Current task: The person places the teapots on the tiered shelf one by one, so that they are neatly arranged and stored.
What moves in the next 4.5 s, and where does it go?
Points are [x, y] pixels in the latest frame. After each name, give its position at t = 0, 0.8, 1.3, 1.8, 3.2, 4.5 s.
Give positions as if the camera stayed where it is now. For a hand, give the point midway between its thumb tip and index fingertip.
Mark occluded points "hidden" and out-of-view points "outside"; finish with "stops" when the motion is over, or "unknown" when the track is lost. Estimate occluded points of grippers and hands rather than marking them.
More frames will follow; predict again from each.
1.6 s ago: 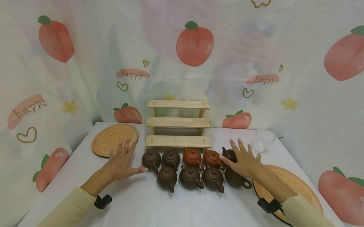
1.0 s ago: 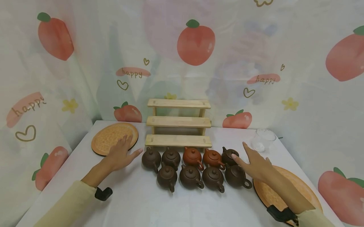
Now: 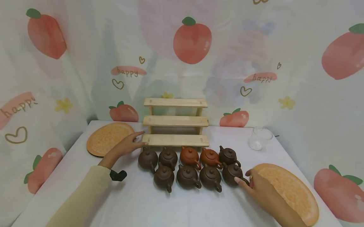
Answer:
dark brown clay teapot: [233, 175] [233, 175] [232, 174] [232, 174] [224, 141] [202, 101]
right hand: [246, 176] [247, 185] [248, 185] [248, 186] [238, 153] [213, 109]

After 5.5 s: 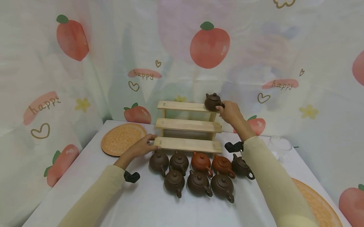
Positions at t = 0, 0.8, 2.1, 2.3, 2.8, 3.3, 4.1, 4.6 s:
dark brown clay teapot: [241, 166] [241, 166] [242, 166] [242, 166] [242, 166] [242, 166] [241, 160] [236, 150]
right hand: [224, 109] [239, 123] [253, 176] [254, 177] [254, 177] [254, 176] [253, 171] [248, 163]

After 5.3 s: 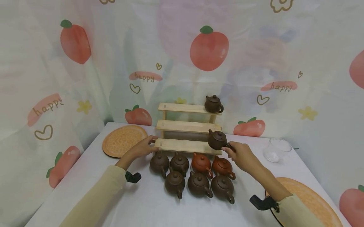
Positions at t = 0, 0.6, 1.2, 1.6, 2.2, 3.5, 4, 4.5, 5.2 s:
dark brown clay teapot: [217, 140] [205, 121] [197, 105] [196, 103] stops
right hand: [230, 151] [218, 132] [209, 116] [207, 110] [205, 109] [219, 134] [234, 165] [236, 175] [235, 177]

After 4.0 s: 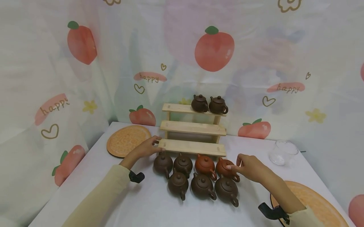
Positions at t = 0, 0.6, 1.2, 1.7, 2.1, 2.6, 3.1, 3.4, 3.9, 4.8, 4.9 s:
red-orange clay teapot: [225, 168] [225, 168] [226, 169] [226, 168] [226, 168] [226, 164] [221, 152] [213, 143] [198, 132] [184, 108] [182, 107]
right hand: [238, 167] [240, 177] [240, 179] [241, 180] [242, 179] [241, 174] [236, 164] [226, 154] [212, 142] [195, 118] [194, 116]

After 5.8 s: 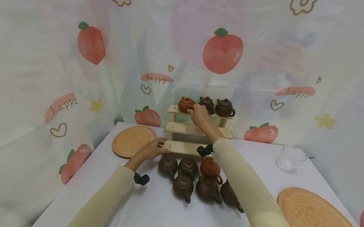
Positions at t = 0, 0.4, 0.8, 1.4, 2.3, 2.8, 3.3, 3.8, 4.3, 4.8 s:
dark brown clay teapot: [229, 195] [229, 195] [229, 195] [229, 195] [229, 195] [233, 193] [237, 189] [236, 184] [236, 172] [235, 151]
right hand: [196, 112] [196, 111] [198, 115] [216, 136] [247, 210] [246, 205] [252, 202] [251, 196] [251, 185] [248, 164]

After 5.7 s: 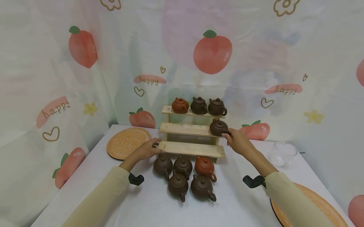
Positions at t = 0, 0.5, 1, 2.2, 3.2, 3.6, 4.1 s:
red-orange clay teapot: [204, 166] [204, 166] [204, 166] [205, 166] [205, 164] [205, 158] [203, 140]
right hand: [231, 137] [229, 136] [228, 145] [219, 177] [220, 175] [219, 169] [217, 151]

